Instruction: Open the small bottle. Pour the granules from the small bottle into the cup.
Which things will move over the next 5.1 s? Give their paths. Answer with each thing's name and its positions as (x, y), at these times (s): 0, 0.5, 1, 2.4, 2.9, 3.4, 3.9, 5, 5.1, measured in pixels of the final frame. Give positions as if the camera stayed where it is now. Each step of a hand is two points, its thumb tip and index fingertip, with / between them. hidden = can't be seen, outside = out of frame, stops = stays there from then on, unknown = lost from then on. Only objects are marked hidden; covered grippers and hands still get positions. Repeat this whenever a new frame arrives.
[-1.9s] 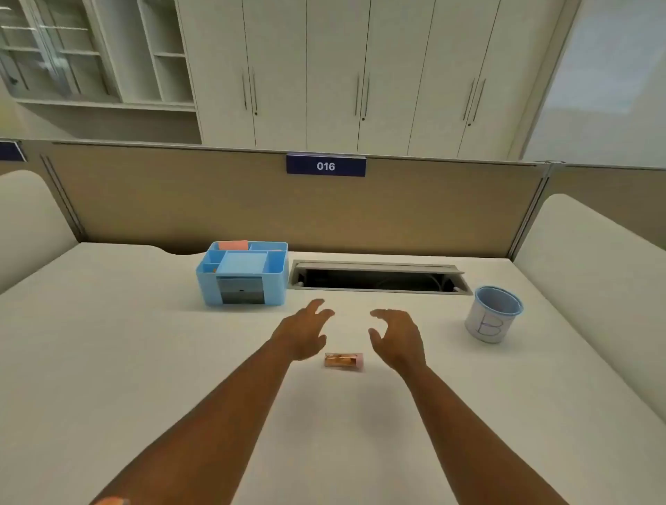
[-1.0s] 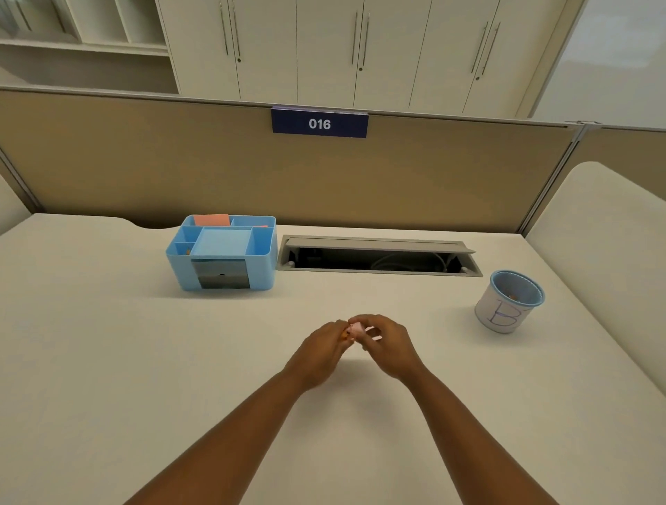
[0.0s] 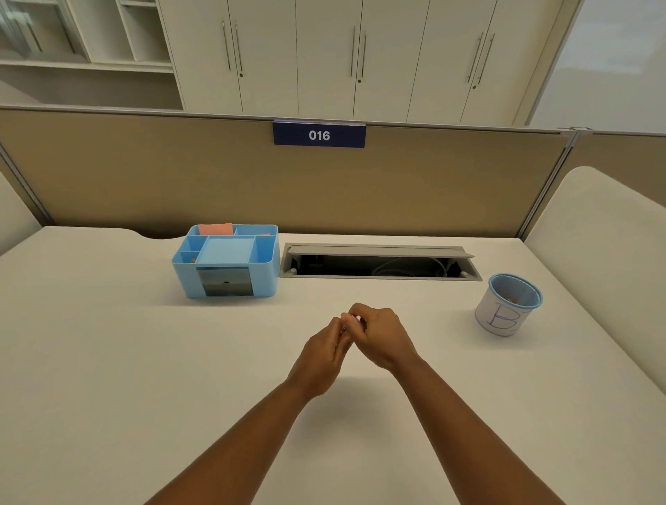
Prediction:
small clear bottle: hidden hidden (347, 338) (332, 330) (400, 317) (507, 268) (524, 265) (516, 258) (515, 257)
left hand: (351, 330)/(357, 326) (357, 332)/(357, 326) (362, 336)/(353, 327) (344, 334)/(335, 316) (406, 325)/(399, 310) (500, 270)/(486, 261) (521, 267)/(509, 228) (505, 260)/(499, 243) (502, 257)/(499, 245)
right hand: (344, 311)/(346, 324) (354, 310)/(357, 338) (349, 305)/(347, 330) (365, 364)/(369, 344) (411, 315)/(414, 306) (518, 279)/(512, 279) (535, 275)/(555, 236) (529, 270)/(519, 276) (529, 266)/(517, 274)

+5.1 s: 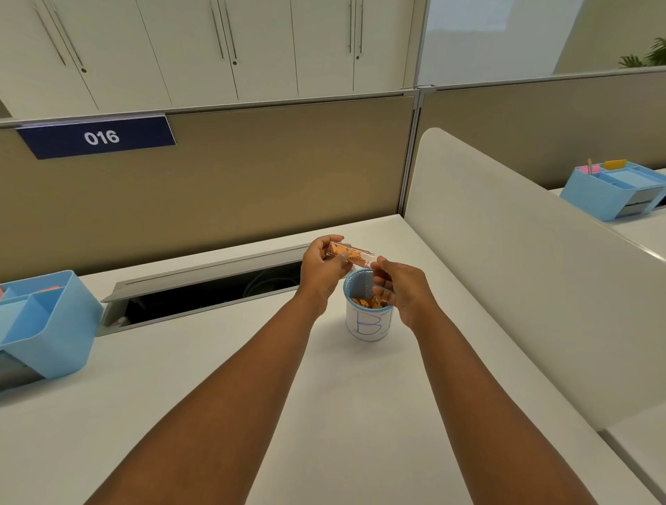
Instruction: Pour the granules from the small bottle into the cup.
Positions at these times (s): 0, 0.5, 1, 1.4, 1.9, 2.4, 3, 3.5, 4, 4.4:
small clear bottle: (354, 255) (350, 255) (350, 258) (354, 261) (359, 263) (358, 265) (361, 269) (371, 269) (368, 269) (351, 259)
left hand: (345, 255)/(342, 240) (345, 256)/(344, 242) (343, 257)/(341, 243) (351, 259)/(352, 230) (367, 264)/(346, 222) (364, 267)/(346, 224) (367, 267)/(354, 228) (367, 274)/(352, 236) (373, 278)/(364, 252) (349, 263)/(340, 248)
right hand: (378, 259)/(372, 269) (361, 258)/(363, 266) (364, 263)/(364, 269) (378, 275)/(385, 281) (381, 267)/(365, 229) (380, 272)/(390, 232) (370, 263)/(374, 240) (371, 255)/(377, 247) (366, 258)/(376, 246) (380, 263)/(377, 266)

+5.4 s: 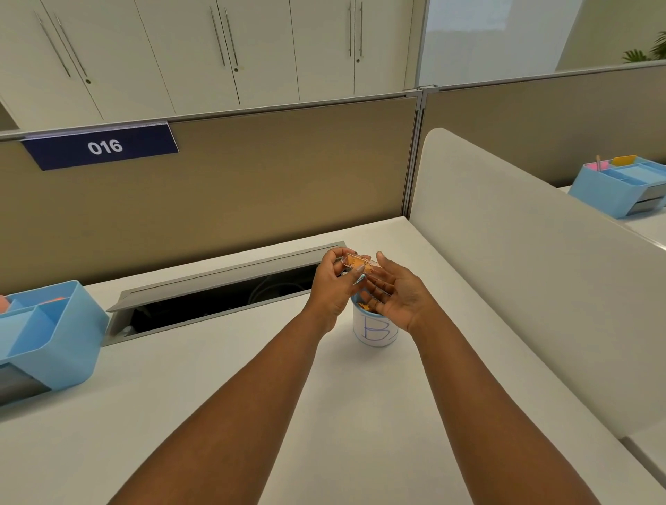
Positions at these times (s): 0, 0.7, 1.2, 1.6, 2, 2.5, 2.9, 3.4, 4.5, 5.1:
left hand: (362, 266)/(354, 251) (361, 263)/(350, 248) (361, 262)/(353, 248) (360, 265)/(351, 250) (365, 268)/(355, 247) (373, 273)/(356, 249) (376, 275)/(360, 251) (352, 261)/(341, 255) (357, 259)/(355, 248) (358, 256)/(357, 236)
right hand: (373, 256)/(364, 267) (375, 258)/(373, 268) (374, 252)/(360, 266) (372, 265)/(372, 270) (389, 278)/(386, 276) (384, 272)/(373, 249) (379, 280)/(370, 259) (371, 277)/(366, 272) (366, 297)/(349, 267) (359, 285)/(347, 262)

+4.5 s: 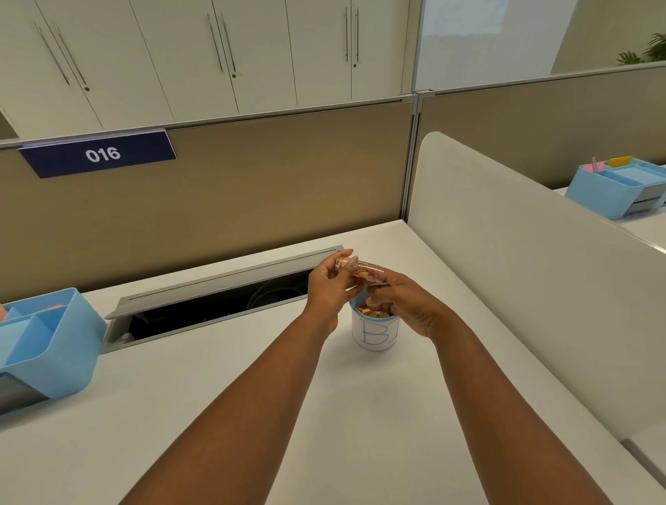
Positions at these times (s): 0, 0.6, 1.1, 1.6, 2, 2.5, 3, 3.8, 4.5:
left hand: (355, 263)/(353, 252) (355, 260)/(354, 240) (348, 261)/(342, 247) (356, 264)/(346, 248) (351, 264)/(348, 254) (371, 271)/(354, 239) (373, 276)/(353, 249) (355, 264)/(350, 251) (346, 253)/(345, 257)
right hand: (364, 301)/(347, 271) (357, 289)/(345, 266) (372, 296)/(356, 279) (375, 282)/(372, 279) (376, 272)/(375, 277) (384, 279)/(376, 237) (381, 284)/(375, 252) (393, 274)/(392, 264) (384, 300)/(362, 269)

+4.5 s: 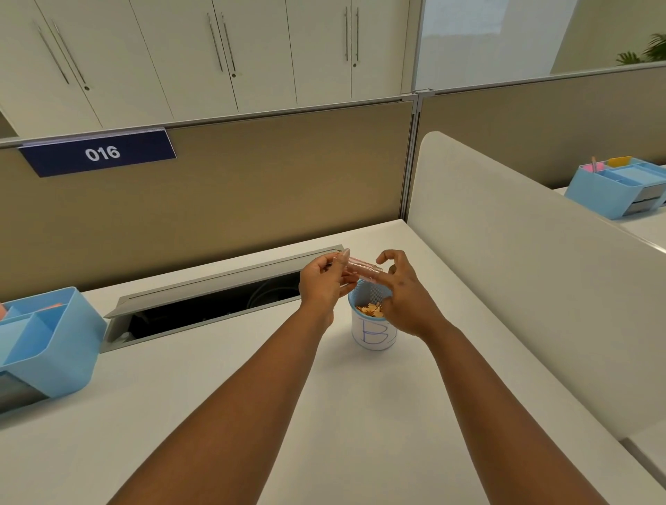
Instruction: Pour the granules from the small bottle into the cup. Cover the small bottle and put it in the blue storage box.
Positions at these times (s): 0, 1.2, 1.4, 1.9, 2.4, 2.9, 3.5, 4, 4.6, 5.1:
small clear bottle: (361, 268) (365, 270) (359, 269) (362, 269) (354, 269) (353, 273) (380, 267) (377, 270) (310, 291) (140, 358)
left hand: (346, 252)/(345, 256) (347, 261)/(352, 257) (341, 259)/(347, 256) (346, 258)/(349, 255) (335, 255)/(326, 241) (359, 267)/(344, 250) (348, 259)/(345, 249) (349, 264)/(353, 255) (321, 266)/(331, 276) (137, 349)/(155, 344)
right hand: (383, 299)/(362, 269) (370, 302)/(356, 272) (370, 306)/(359, 274) (369, 306)/(359, 274) (381, 285)/(378, 280) (380, 292)/(381, 279) (377, 264)/(389, 236) (372, 267)/(386, 245) (326, 301)/(310, 293) (211, 417)/(205, 401)

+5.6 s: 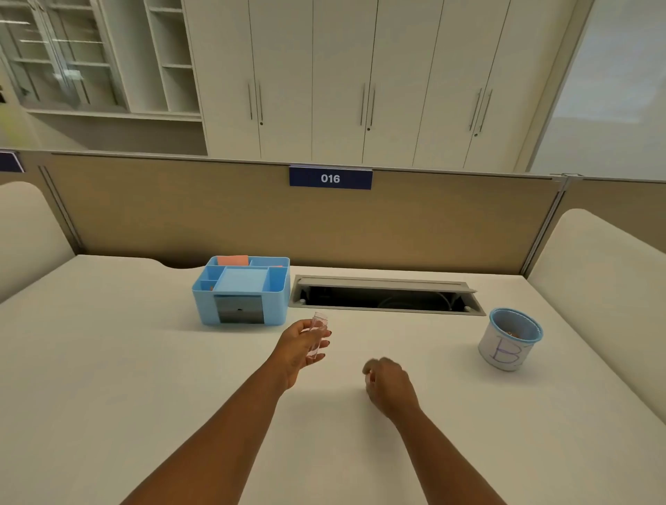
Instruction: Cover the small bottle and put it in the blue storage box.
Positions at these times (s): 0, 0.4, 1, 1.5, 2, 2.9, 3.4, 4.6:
small clear bottle: (316, 333) (332, 330) (342, 319) (347, 323) (349, 322) (265, 294) (221, 272) hidden
pink bottle cap: (371, 337) (363, 287) (352, 289) (356, 303) (360, 305) (276, 284) (235, 267) (206, 287)
left hand: (325, 326)/(321, 323) (341, 322)/(342, 316) (352, 309)/(355, 301) (355, 311)/(357, 306) (361, 314)/(361, 308) (207, 318)/(194, 280) (209, 316)/(198, 284) (212, 316)/(200, 283)
right hand: (374, 370)/(366, 367) (352, 284)/(356, 277) (353, 289)/(354, 279) (359, 297)/(354, 289) (360, 300)/(355, 292) (270, 286)/(276, 276) (228, 265)/(238, 257) (230, 273)/(231, 273)

